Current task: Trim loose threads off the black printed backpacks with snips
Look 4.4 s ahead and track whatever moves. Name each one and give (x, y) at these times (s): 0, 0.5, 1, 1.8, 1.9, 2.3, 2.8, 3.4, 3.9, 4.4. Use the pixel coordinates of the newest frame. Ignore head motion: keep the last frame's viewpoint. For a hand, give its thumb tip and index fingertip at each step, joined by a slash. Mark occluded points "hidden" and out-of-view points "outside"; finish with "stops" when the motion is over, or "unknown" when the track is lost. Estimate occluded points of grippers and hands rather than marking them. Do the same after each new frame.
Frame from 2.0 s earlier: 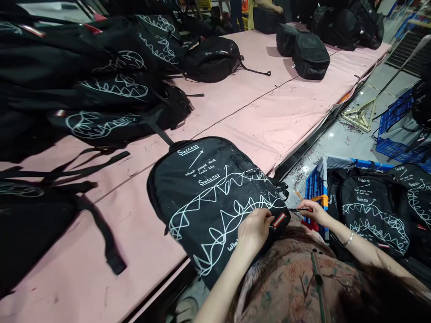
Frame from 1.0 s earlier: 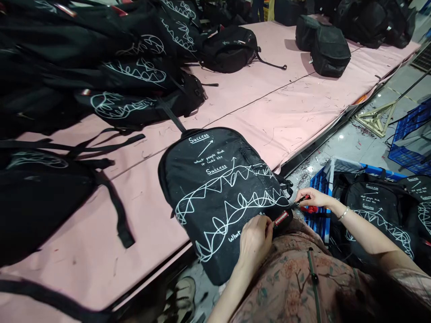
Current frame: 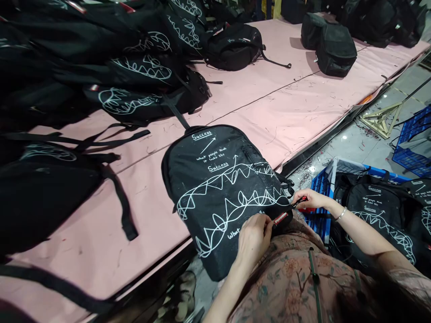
black backpack with white Success print: (224, 197) (225, 197) (225, 197) (225, 198) (226, 198) (227, 198) (227, 198) (227, 199) (226, 201) (223, 206)
thread snips with red handle: (300, 201) (301, 201) (296, 204) (293, 208) (295, 201) (303, 209) (299, 208) (292, 218) (295, 232) (288, 238)
right hand: (296, 208)/(293, 206) (296, 207)/(294, 206) (291, 212)/(288, 209) (289, 213)/(286, 210) (293, 208)/(289, 204) (301, 213)/(297, 208) (295, 212)/(291, 209) (289, 218)/(285, 216) (290, 235)/(289, 225) (283, 238)/(285, 237)

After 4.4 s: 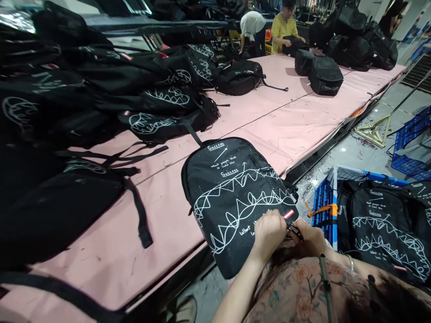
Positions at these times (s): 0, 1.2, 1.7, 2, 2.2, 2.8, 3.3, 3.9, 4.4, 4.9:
black backpack with white Success print: (237, 203) hidden (246, 154) (246, 181) (243, 189) (235, 184) stops
thread snips with red handle: (296, 231) hidden (300, 152) (229, 217) (247, 215) (245, 212) (232, 218) (227, 225) (226, 225) (217, 227)

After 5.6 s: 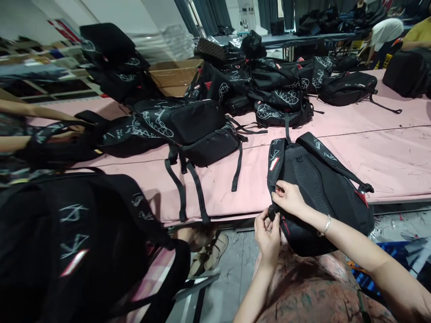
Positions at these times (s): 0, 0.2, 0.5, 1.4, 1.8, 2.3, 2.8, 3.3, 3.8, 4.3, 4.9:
thread snips with red handle: (279, 188) (276, 189) (285, 202) (283, 204) (283, 206) (279, 210) (280, 208) (282, 207) (295, 194) (294, 207) (289, 226)
left hand: (278, 217)/(269, 210) (274, 216)/(274, 211) (270, 215)/(273, 211) (271, 215)/(275, 210) (273, 215)/(276, 211) (275, 216)/(277, 210) (275, 216)/(277, 211) (275, 216)/(276, 212) (267, 257)/(264, 233) (248, 238)/(242, 211) (279, 241)/(276, 211)
right hand: (274, 194)/(278, 196) (273, 193)/(275, 191) (289, 205)/(286, 203) (287, 205)/(285, 204) (286, 205)/(284, 207) (281, 211)/(277, 210) (286, 209)/(281, 207) (286, 208)/(283, 208) (284, 195)/(286, 198) (291, 209)/(293, 204) (293, 226)/(289, 226)

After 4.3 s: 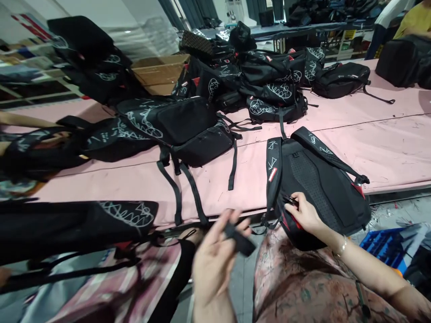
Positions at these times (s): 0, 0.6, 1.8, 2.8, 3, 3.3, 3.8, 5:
thread snips with red handle: (292, 202) (286, 222) (290, 211) (289, 218) (289, 219) (300, 212) (297, 193) (289, 190)
left hand: (244, 237)/(238, 209) (277, 237)/(273, 207) (281, 222)/(287, 227) (285, 231)/(291, 228) (285, 234)/(292, 229) (280, 220)/(287, 226) (259, 213)/(259, 209) (278, 201)/(275, 194)
right hand: (288, 205)/(291, 200) (290, 221)/(286, 222) (297, 213)/(290, 209) (296, 219)/(292, 216) (297, 219)/(294, 219) (304, 209)/(300, 216) (295, 192)/(293, 191) (288, 192)/(286, 191)

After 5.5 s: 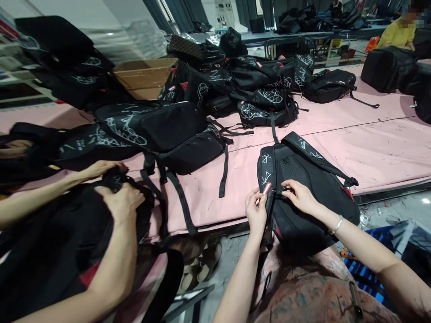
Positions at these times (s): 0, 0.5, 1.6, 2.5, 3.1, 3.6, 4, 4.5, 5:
thread snips with red handle: (284, 188) (279, 195) (282, 195) (282, 194) (280, 200) (282, 195) (280, 197) (282, 198) (284, 199)
left hand: (265, 196)/(265, 197) (265, 196)/(266, 198) (255, 199)/(265, 197) (266, 200)/(268, 203) (264, 199)/(264, 203) (238, 218)/(240, 220) (234, 223)/(233, 217) (258, 204)/(259, 201) (278, 207)/(265, 190)
right hand: (284, 193)/(282, 189) (282, 197)/(282, 196) (285, 198)/(284, 196) (286, 197)/(286, 196) (283, 200)/(283, 202) (273, 199)/(278, 203) (272, 201)/(277, 204) (274, 205)/(280, 205) (276, 203)/(277, 205)

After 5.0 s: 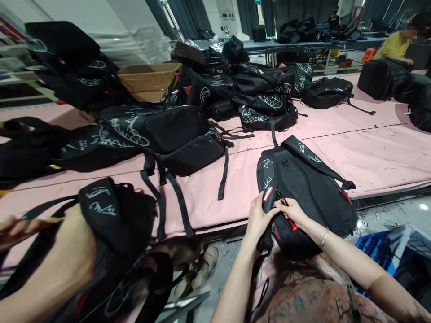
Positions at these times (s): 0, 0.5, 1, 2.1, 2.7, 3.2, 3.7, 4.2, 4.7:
black backpack with white Success print: (305, 199) (306, 202) (305, 204) (302, 204) (302, 206) (302, 205) (298, 205) (287, 209) (281, 205)
thread snips with red handle: (283, 200) (290, 198) (279, 196) (291, 188) (331, 184) (347, 186) (373, 189) (331, 205) (305, 215)
left hand: (277, 208)/(265, 192) (259, 203)/(265, 200) (262, 205)/(267, 201) (249, 206)/(254, 200) (255, 214)/(259, 207) (268, 221)/(260, 210) (260, 218)/(256, 214) (283, 197)/(283, 185) (289, 210)/(291, 212)
right hand: (276, 204)/(276, 207) (283, 201)/(280, 202) (283, 198)/(279, 197) (289, 190)/(288, 188) (327, 185)/(327, 180) (341, 185)/(341, 187) (361, 196)/(358, 189) (311, 217)/(315, 206) (299, 221)/(299, 212)

